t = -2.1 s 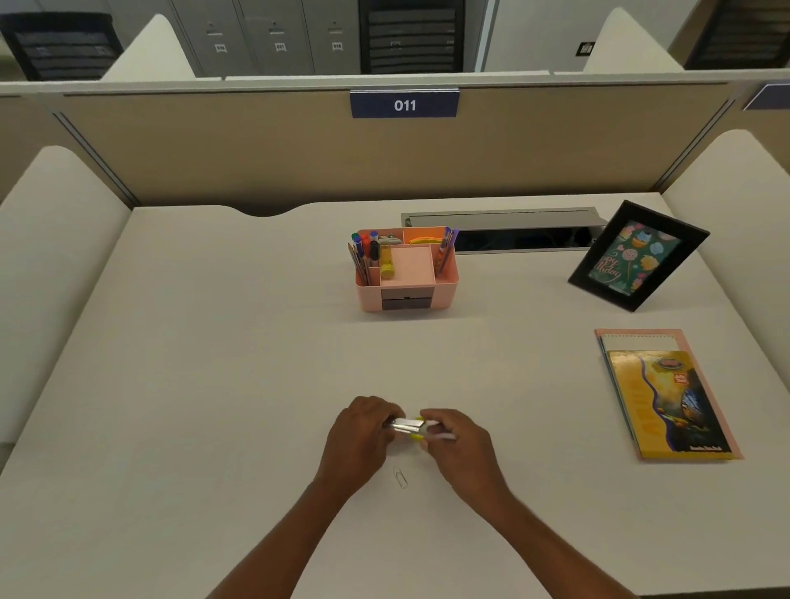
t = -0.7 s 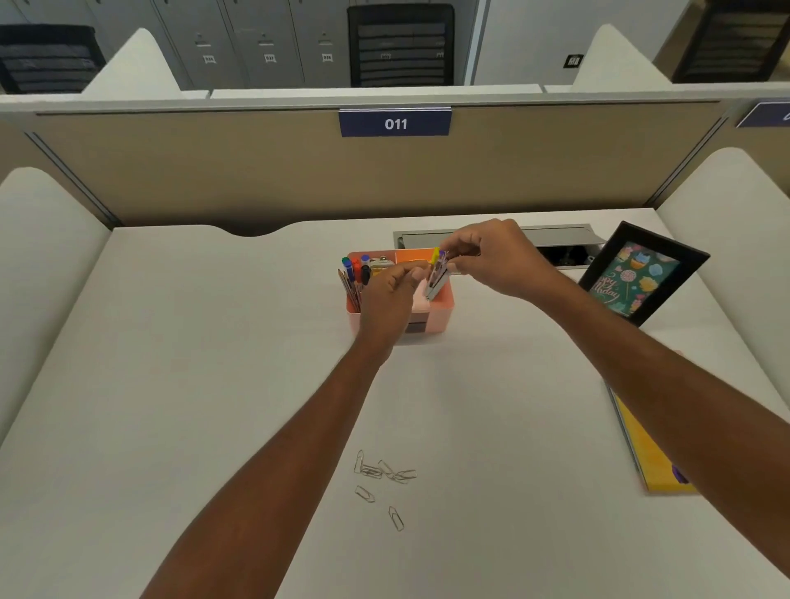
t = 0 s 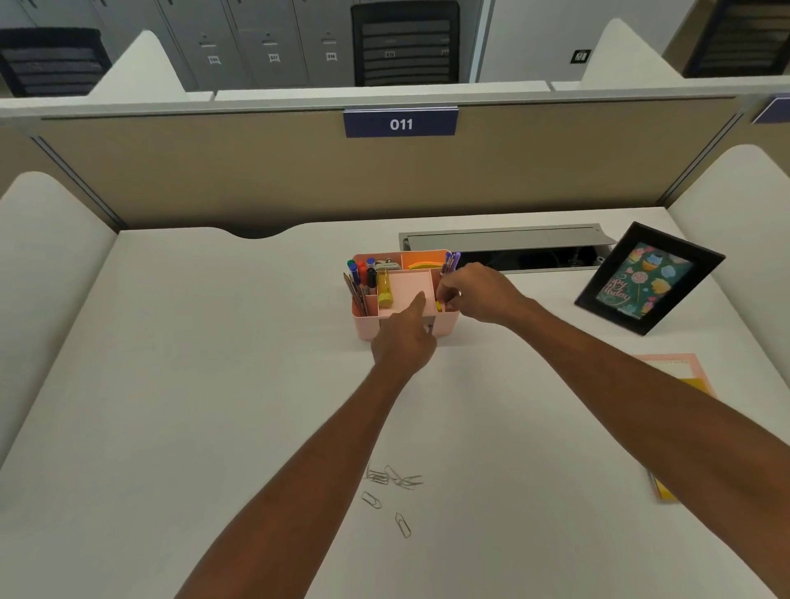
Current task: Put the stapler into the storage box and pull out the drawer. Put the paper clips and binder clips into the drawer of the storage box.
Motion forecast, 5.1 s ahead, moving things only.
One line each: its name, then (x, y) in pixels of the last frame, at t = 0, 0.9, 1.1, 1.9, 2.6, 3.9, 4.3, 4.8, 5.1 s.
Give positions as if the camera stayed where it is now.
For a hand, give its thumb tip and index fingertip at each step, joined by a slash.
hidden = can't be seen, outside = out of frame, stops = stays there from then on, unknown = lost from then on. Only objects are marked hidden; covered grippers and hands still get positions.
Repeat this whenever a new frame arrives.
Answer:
left hand: (421, 338)/(417, 291) (414, 344)/(412, 292) (408, 352)/(405, 303) (383, 359)/(376, 322) (388, 356)/(387, 309) (382, 358)/(386, 308) (351, 452)/(366, 409) (386, 504)/(368, 455) (408, 485)/(383, 436)
right hand: (449, 305)/(441, 300) (450, 301)/(440, 298) (449, 301)/(440, 298) (419, 346)/(414, 333) (391, 344)/(405, 332) (403, 372)/(402, 364) (381, 596)/(383, 520) (377, 549)/(378, 478) (401, 500)/(404, 442)

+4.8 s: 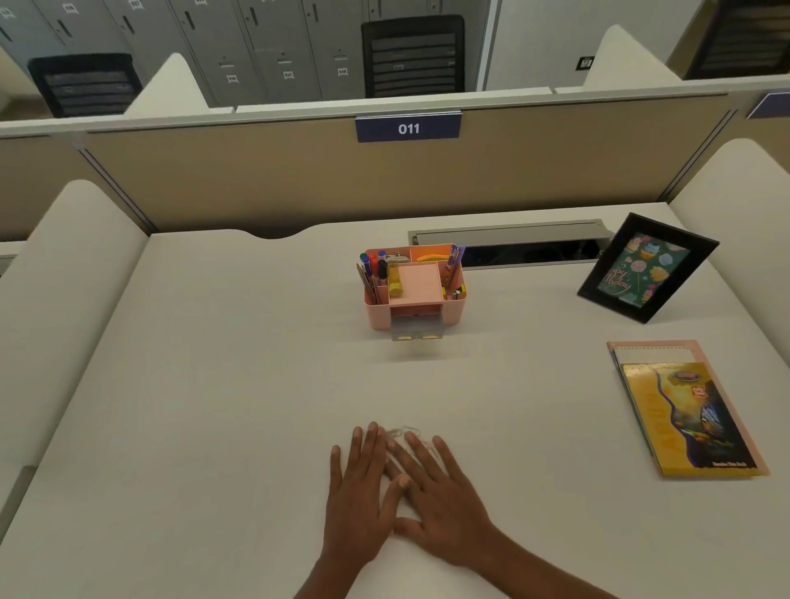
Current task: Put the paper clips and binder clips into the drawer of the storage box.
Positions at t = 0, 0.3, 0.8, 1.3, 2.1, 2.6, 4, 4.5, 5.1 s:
metal paper clip: hidden hidden (461, 416) (458, 414) (454, 415) (469, 390) hidden hidden hidden
metal paper clip: hidden hidden (406, 411) (406, 411) (407, 414) (407, 416) (403, 420) (402, 411) (410, 314)
left hand: (397, 476)/(380, 432) (418, 459)/(394, 415) (407, 441)/(392, 417) (404, 417)/(398, 420) (384, 454)/(397, 441) (386, 464)/(394, 451) (392, 446)/(388, 448) (389, 414)/(389, 423) (399, 313)/(397, 316)
right hand: (389, 515)/(389, 452) (412, 472)/(414, 420) (460, 430)/(477, 408) (470, 430)/(470, 430) (494, 435)/(478, 433) (483, 395)/(488, 400) (446, 355)/(442, 357) (471, 441)/(464, 435) (476, 481)/(457, 455)

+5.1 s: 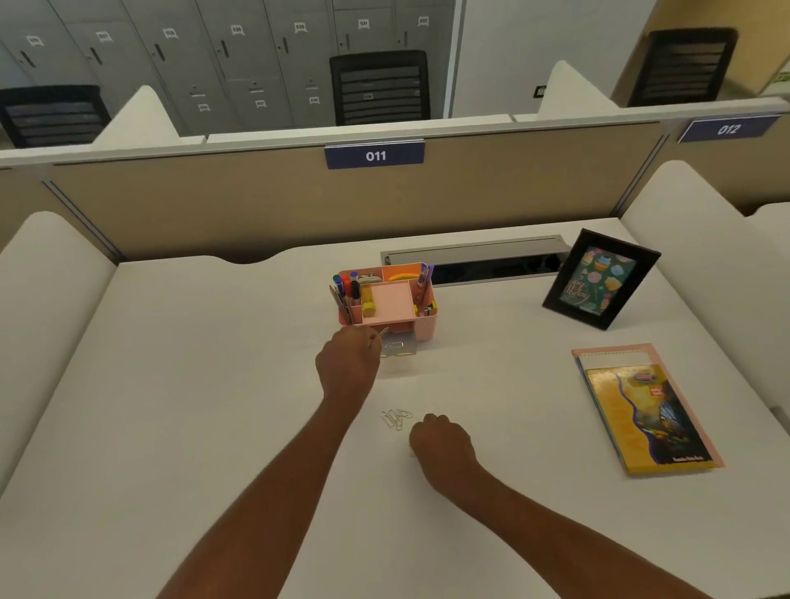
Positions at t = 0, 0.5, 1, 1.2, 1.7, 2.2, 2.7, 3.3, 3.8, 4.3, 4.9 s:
metal paper clip: hidden hidden hidden (423, 429) (410, 389) (398, 331) hidden hidden hidden hidden hidden
metal paper clip: hidden hidden hidden hidden hidden (389, 418) (386, 421) (390, 423) (393, 425) (392, 421) (385, 373)
left hand: (372, 331)/(371, 335) (379, 336)/(374, 336) (381, 332)/(376, 333) (387, 327)/(381, 336) (388, 385)/(384, 388) (379, 416)/(380, 411) (379, 416)/(381, 414) (384, 430)/(379, 428) (372, 446)/(369, 447) (376, 434)/(375, 440) (382, 371)/(385, 370)
right hand: (455, 493)/(435, 469) (453, 479)/(436, 460) (446, 478)/(437, 454) (444, 464)/(440, 448) (421, 392)/(421, 397) (404, 327)/(404, 334) (397, 336)/(403, 333) (401, 383)/(401, 386) (442, 444)/(432, 449) (446, 445)/(438, 446) (444, 441)/(441, 451)

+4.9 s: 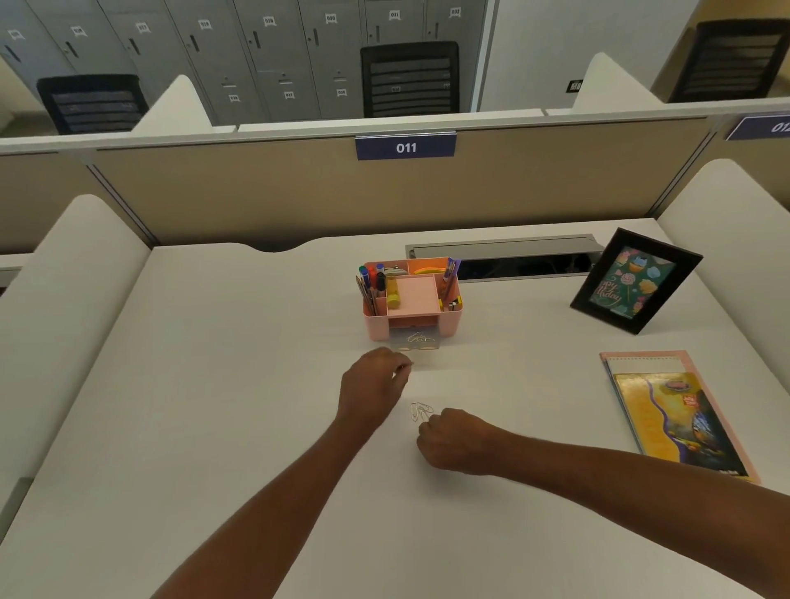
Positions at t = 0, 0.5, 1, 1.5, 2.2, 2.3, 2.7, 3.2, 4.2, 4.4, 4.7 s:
metal paper clip: (409, 366) (410, 324) hidden hidden hidden hidden hidden hidden hidden hidden hidden
metal paper clip: hidden hidden hidden hidden (436, 436) (435, 435) (436, 432) (436, 428) (436, 360) (422, 324) hidden
left hand: (406, 364)/(408, 363) (403, 325)/(402, 326) (404, 327)/(403, 323) (418, 365)/(420, 363) (419, 431)/(420, 436) (418, 440)/(415, 444) (412, 440)/(407, 445) (404, 446)/(407, 448) (410, 392)/(412, 386) (403, 403)/(401, 396) (410, 417)/(405, 403)
right hand: (465, 438)/(461, 447) (480, 453)/(470, 459) (485, 448)/(473, 459) (469, 446)/(462, 454) (454, 439)/(455, 444) (453, 439)/(454, 443) (451, 433)/(450, 440) (448, 428)/(444, 429) (449, 361)/(449, 366) (439, 320)/(439, 330) (429, 326)/(435, 327)

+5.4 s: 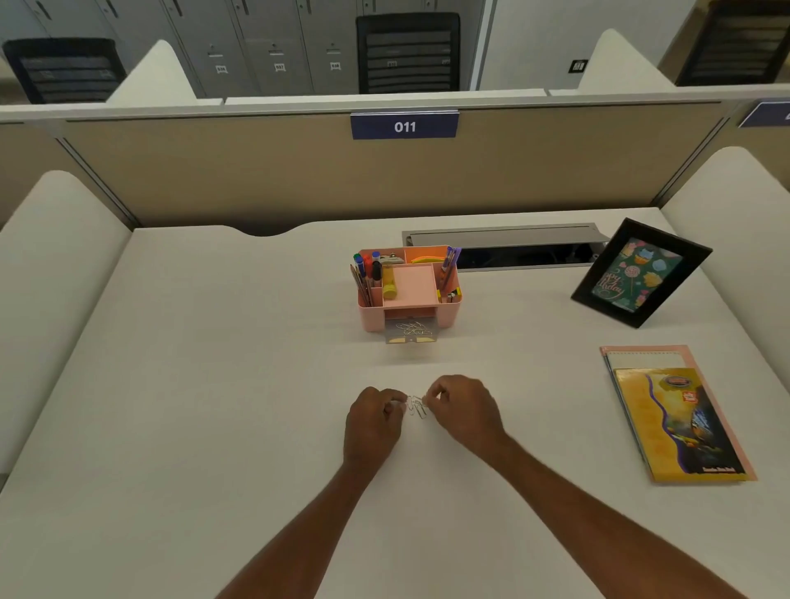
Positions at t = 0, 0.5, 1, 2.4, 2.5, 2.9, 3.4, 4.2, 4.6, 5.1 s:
metal paper clip: (421, 410) (416, 408) (419, 403) (413, 325) hidden hidden hidden hidden hidden hidden
left hand: (396, 406)/(404, 398) (402, 404)/(408, 390) (405, 403)/(407, 390) (384, 450)/(396, 438) (382, 441)/(395, 434) (381, 410)/(393, 408) (389, 417)/(402, 411) (387, 421)/(402, 412) (389, 426)/(405, 413) (382, 417)/(390, 407)
right hand: (432, 396)/(433, 400) (422, 424)/(430, 424) (431, 407)/(437, 414) (424, 313)/(429, 315) (428, 308)/(429, 315) (428, 390)/(428, 394) (452, 440)/(438, 428) (465, 426)/(451, 424) (466, 428)/(450, 424) (459, 410)/(446, 413)

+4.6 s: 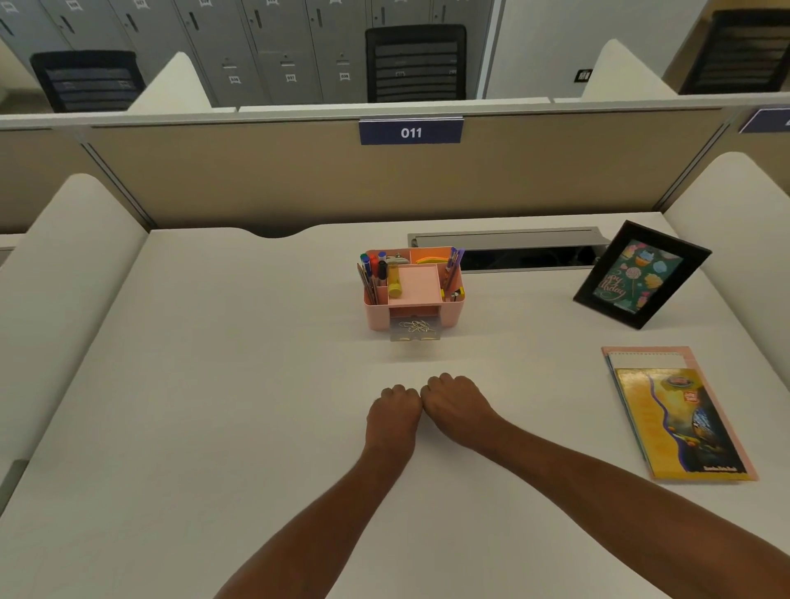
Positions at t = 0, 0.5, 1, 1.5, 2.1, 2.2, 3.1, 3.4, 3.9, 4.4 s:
left hand: (393, 420)/(408, 409) (386, 412)/(394, 403) (390, 393)/(392, 384) (397, 315)/(394, 310) (397, 311)/(397, 309) (393, 315)/(391, 313) (379, 346)/(379, 335) (378, 346)/(378, 342) (364, 324)/(393, 338) (368, 302)/(398, 320)
right hand: (468, 424)/(452, 420) (461, 407)/(448, 409) (447, 408)/(451, 407) (441, 388)/(451, 395) (448, 391)/(453, 396) (446, 388)/(451, 393) (418, 310)/(428, 316) (416, 306)/(420, 313) (445, 329)/(434, 334) (447, 310)/(439, 317)

